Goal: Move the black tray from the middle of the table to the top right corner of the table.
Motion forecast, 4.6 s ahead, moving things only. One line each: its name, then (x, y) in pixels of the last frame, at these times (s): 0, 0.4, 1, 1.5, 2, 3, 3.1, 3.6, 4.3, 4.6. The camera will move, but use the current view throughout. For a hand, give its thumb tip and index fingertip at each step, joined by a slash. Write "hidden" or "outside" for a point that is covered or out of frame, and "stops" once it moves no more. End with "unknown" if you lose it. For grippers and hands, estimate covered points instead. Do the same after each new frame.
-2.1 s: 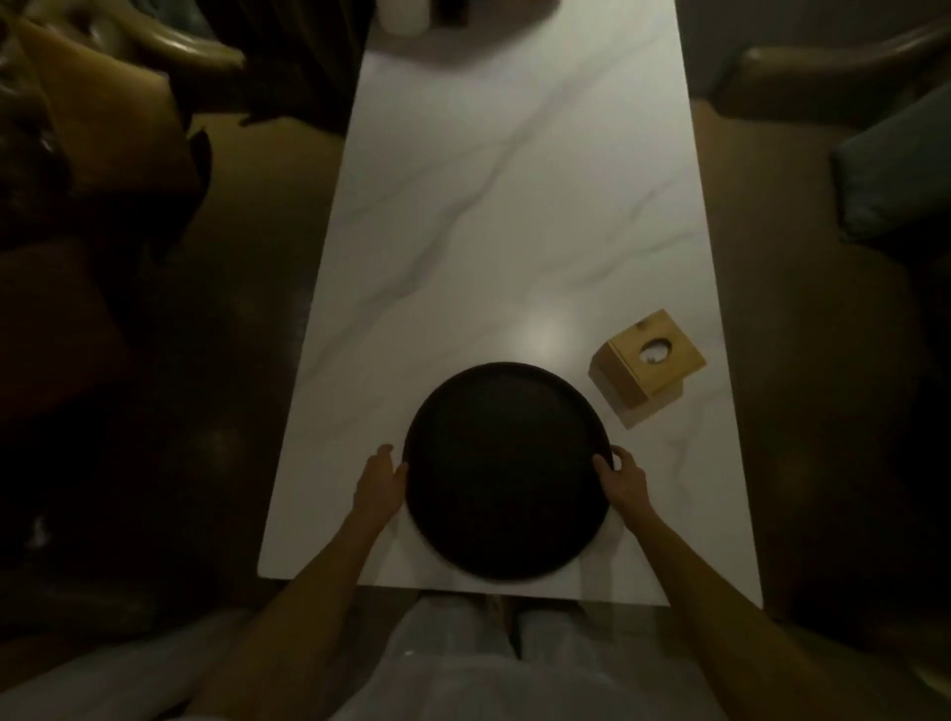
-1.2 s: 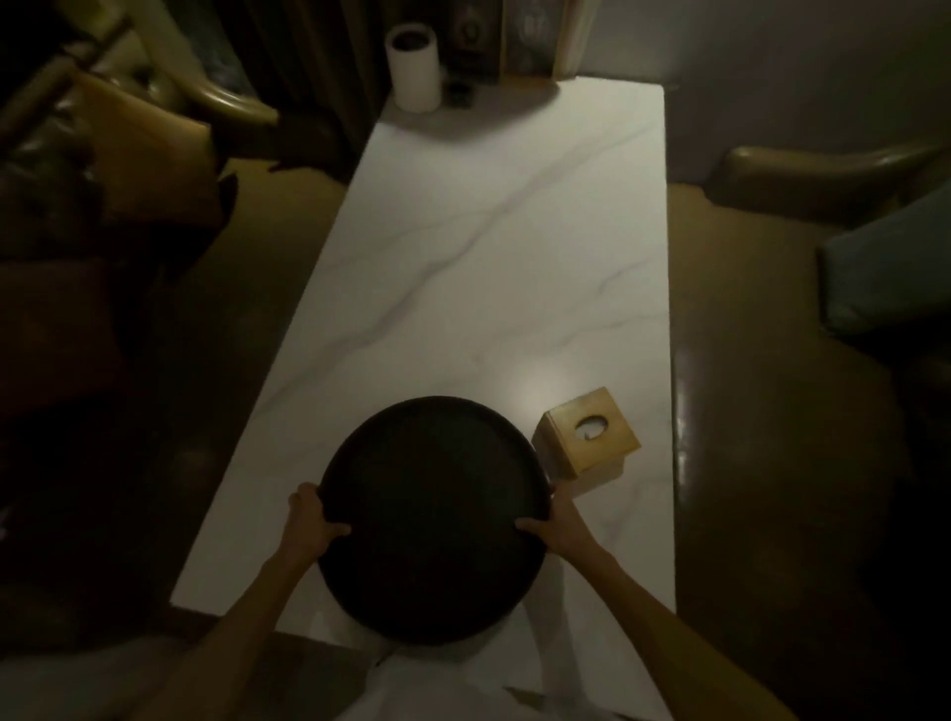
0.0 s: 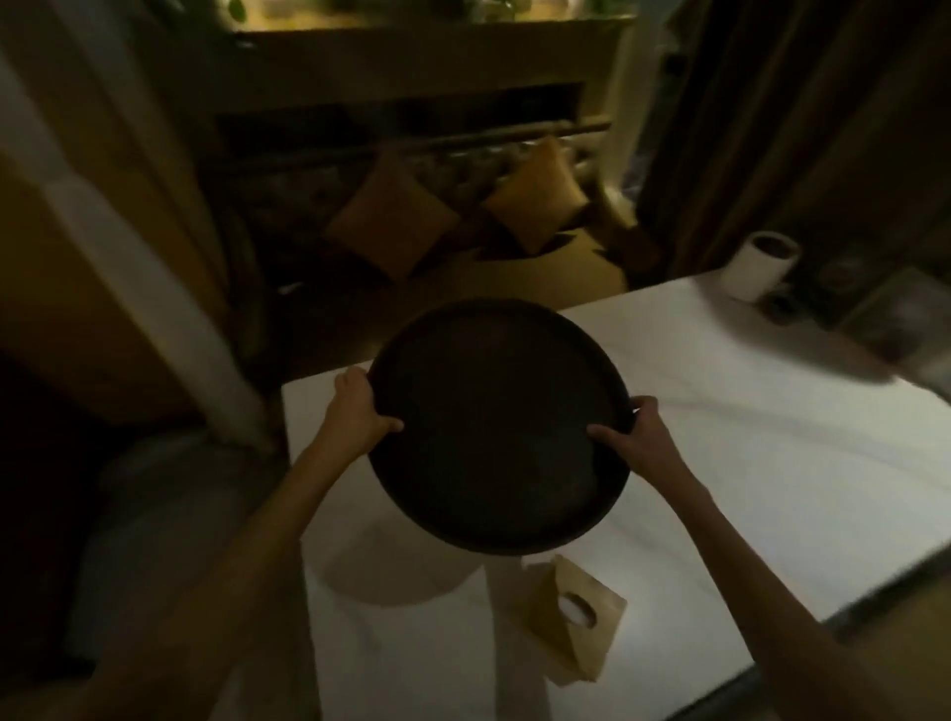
round black tray: (499, 425) (514, 428) (691, 356) (743, 364) (804, 349) (790, 404) (790, 404) (786, 408) stops
left hand: (403, 425)/(372, 376) (425, 433)/(388, 384) (657, 360)/(616, 326) (713, 358)/(678, 334) (808, 332)/(768, 318) (764, 376)/(748, 365) (762, 373)/(747, 363) (759, 377)/(737, 357) (808, 398)/(782, 366) (810, 398)/(779, 367)
right hand: (585, 428)/(622, 407) (612, 419)/(643, 396) (798, 336)/(813, 317) (842, 340)/(853, 323) (893, 326)/(911, 316) (871, 385)/(887, 385) (869, 385)/(887, 386) (868, 388)/(884, 388) (856, 403)/(859, 387) (859, 402)/(862, 386)

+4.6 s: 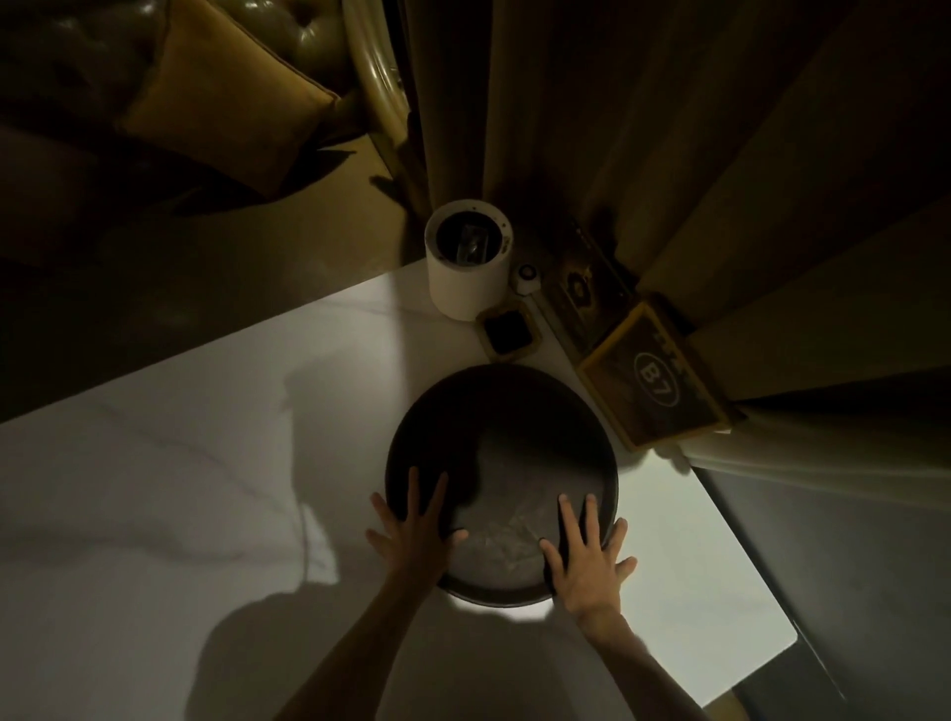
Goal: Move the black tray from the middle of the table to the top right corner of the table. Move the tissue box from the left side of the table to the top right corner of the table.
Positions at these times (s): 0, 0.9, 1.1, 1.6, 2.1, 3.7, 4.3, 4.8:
wooden tissue box: outside outside outside outside outside outside (533, 717) (678, 620)
left hand: (471, 535)/(443, 474) (363, 552)/(350, 524) (193, 691)/(199, 701) outside outside outside outside outside/(691, 671)
right hand: (544, 540)/(570, 499) (478, 555)/(488, 545) (289, 663)/(324, 648) outside outside outside/(313, 717) outside/(583, 718) (711, 638)/(733, 589)

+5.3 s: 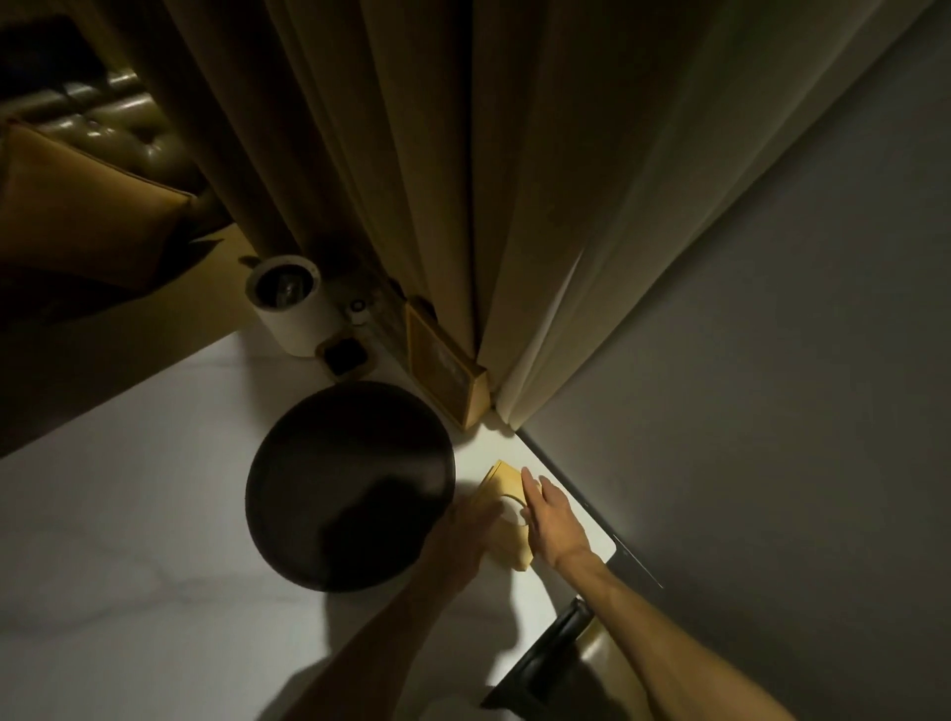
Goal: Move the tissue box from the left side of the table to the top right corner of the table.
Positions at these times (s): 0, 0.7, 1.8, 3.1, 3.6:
wooden tissue box: (505, 513) (505, 489) (514, 472) stops
left hand: (500, 543)/(495, 497) (475, 551)/(470, 519) (486, 550)/(484, 501) (510, 541)/(497, 491) (498, 524)/(493, 474)
right hand: (525, 513)/(529, 468) (526, 550)/(532, 495) (525, 546)/(505, 503) (533, 513)/(548, 478) (525, 513)/(545, 478)

